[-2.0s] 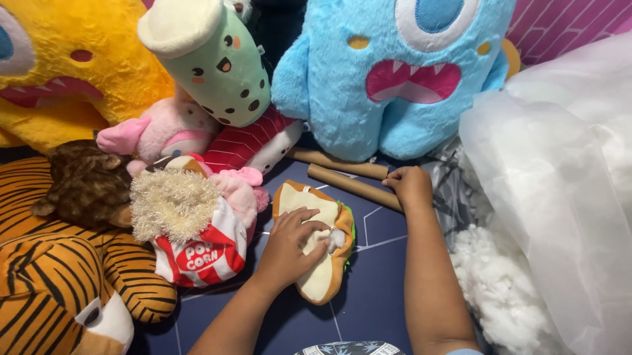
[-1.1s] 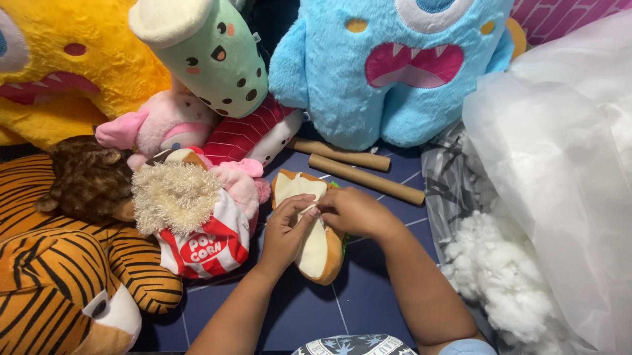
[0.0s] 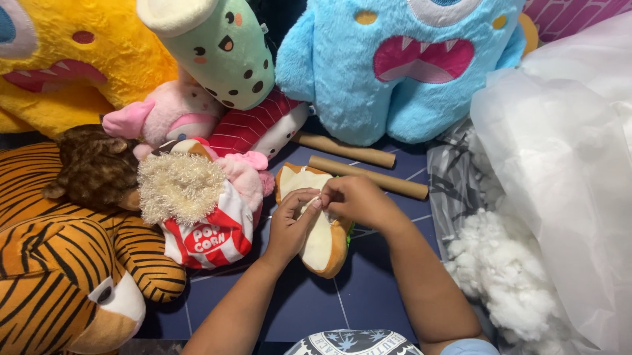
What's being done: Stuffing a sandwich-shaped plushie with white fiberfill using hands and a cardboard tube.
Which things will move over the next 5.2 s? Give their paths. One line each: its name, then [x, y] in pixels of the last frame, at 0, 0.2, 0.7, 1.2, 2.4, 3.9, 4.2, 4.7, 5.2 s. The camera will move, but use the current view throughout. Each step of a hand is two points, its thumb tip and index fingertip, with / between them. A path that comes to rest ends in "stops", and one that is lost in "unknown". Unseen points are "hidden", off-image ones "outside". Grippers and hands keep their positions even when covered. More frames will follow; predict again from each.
sandwich-shaped plushie: [318, 225] [315, 224] [316, 219] [321, 216] [325, 207] [324, 230] [325, 231] [326, 232] [301, 194]
straight brown cardboard tube: [368, 177] [368, 177] [370, 164] [382, 169] [420, 224] [377, 181] [336, 174] [347, 185] [410, 164]
left hand: [320, 199]/[321, 198] [316, 200]/[317, 201] [308, 196]/[310, 198] [305, 202]/[308, 204] [308, 215]/[306, 212] [314, 207]/[313, 206] [312, 208]/[310, 206] [313, 212]/[307, 198] [308, 234]/[286, 186]
right hand: [327, 211]/[326, 206] [322, 211]/[329, 202] [366, 177]/[364, 158] [353, 167]/[358, 172] [376, 216]/[385, 224] [340, 181]/[349, 199] [319, 188]/[329, 198] [322, 218]/[336, 219] [365, 182]/[382, 185]

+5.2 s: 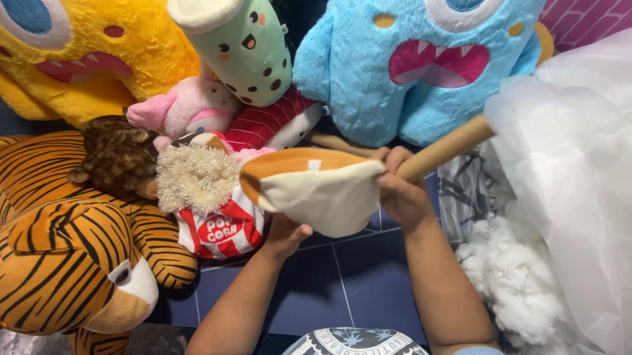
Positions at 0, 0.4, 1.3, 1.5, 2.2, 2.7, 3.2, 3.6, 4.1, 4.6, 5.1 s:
sandwich-shaped plushie: [314, 189] [314, 199] [322, 221] [317, 227] [311, 224] [308, 220] [337, 217] [324, 211] [317, 213] [318, 213] [311, 211]
straight brown cardboard tube: [425, 161] [433, 177] [407, 227] [381, 208] [365, 214] [379, 205] [421, 184] [419, 191] [382, 208] [387, 207] [356, 209]
left hand: [319, 228]/[299, 181] [278, 182]/[292, 173] [289, 179]/[315, 181] [291, 181]/[312, 183] [290, 176]/[308, 189] [278, 171]/[292, 181] [342, 221]/[339, 205] [320, 190]/[322, 180] [306, 183]/[309, 174] [312, 186]/[310, 171] [295, 185]/[295, 171]
right hand: [379, 178]/[395, 182] [455, 150]/[448, 162] [403, 225]/[407, 228] [355, 211]/[364, 215] [342, 214]/[350, 220] [361, 201]/[366, 210] [418, 169]/[422, 176] [409, 175]/[416, 182] [360, 201]/[371, 208] [363, 196]/[374, 209] [334, 207]/[343, 212]

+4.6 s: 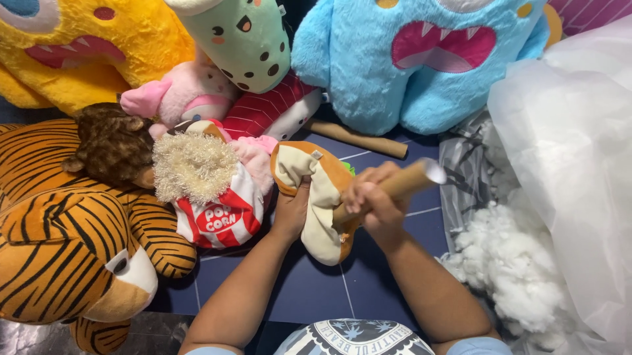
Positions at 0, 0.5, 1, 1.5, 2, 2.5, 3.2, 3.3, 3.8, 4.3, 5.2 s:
sandwich-shaped plushie: [316, 201] [308, 199] [317, 195] [352, 188] [325, 171] [320, 175] [343, 198] [339, 193] [332, 197] [336, 212] [325, 228]
straight brown cardboard tube: [385, 194] [354, 197] [378, 211] [452, 178] [427, 175] [436, 191] [479, 201] [481, 203] [488, 225] [505, 240] [446, 260]
left hand: [309, 174]/[308, 159] [292, 173]/[293, 159] [301, 167]/[314, 176] [337, 207]/[348, 200] [346, 215]/[319, 173] [314, 190]/[313, 178] [348, 229]/[316, 197] [336, 195]/[308, 193] [334, 212]/[289, 193] [277, 187]/[281, 185] [267, 172]/[286, 184]
right hand: [361, 183]/[372, 196] [332, 195]/[340, 199] [349, 202]/[358, 210] [451, 153]/[458, 167] [418, 154]/[425, 167] [439, 172]/[445, 184] [482, 181]/[487, 191] [486, 183]/[493, 194] [491, 212]/[499, 215] [541, 233]/[528, 237] [452, 268]/[462, 268]

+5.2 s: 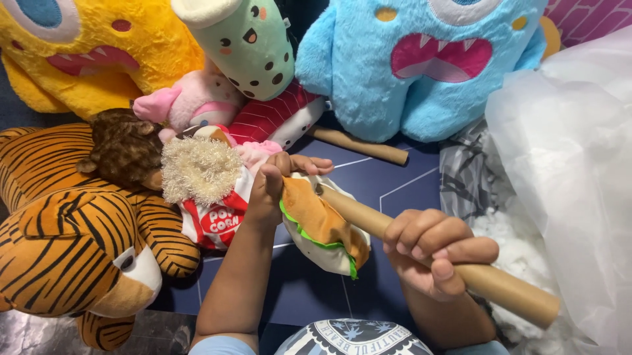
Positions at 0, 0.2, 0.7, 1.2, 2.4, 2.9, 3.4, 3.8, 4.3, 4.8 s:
sandwich-shaped plushie: [322, 225] [311, 214] [325, 246] [323, 219] [324, 217] [325, 226] [317, 230] [335, 210] [336, 219] [325, 218]
straight brown cardboard tube: [433, 252] [448, 240] [438, 235] [419, 225] [395, 216] [378, 195] [353, 212] [395, 175] [423, 212] [440, 216]
left hand: [267, 169]/[286, 182] [237, 157]/[270, 168] [284, 176]/[291, 187] [272, 153]/[287, 181] [274, 151]/[285, 180] [289, 158]/[298, 188] [274, 161]/[294, 184] [311, 220]/[307, 157] [319, 192]/[320, 184] [299, 203]/[297, 195]
right hand: [438, 260]/[448, 260] [461, 241]/[463, 242] [482, 238]/[477, 241] [400, 227]/[408, 228] [373, 216]/[386, 217] [353, 197]/[363, 198] [327, 212]/[338, 214] [373, 172]/[382, 176] [399, 208]/[411, 211] [438, 209]/[453, 215]

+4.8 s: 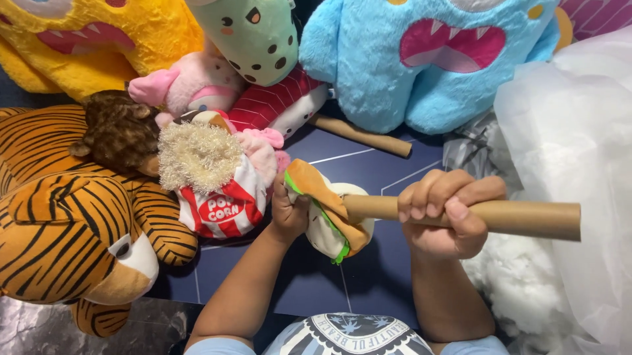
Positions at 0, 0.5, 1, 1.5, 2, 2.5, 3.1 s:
sandwich-shaped plushie: [328, 210] [324, 208] [330, 181] [339, 198] [335, 190] [323, 175] [327, 173]
straight brown cardboard tube: [459, 214] [431, 228] [435, 188] [390, 169] [498, 190] [401, 191] [379, 202]
left hand: [301, 195]/[299, 186] [289, 188]/[288, 179] [324, 208]/[329, 165] [331, 168]/[343, 189] [319, 159]/[339, 176] [304, 154]/[331, 160] [303, 149]/[329, 153]
right hand: [451, 205]/[466, 212] [389, 215]/[401, 218] [407, 170]/[415, 176] [361, 168]/[372, 174] [519, 200]/[541, 175] [350, 173]/[353, 157] [491, 122]/[498, 136]

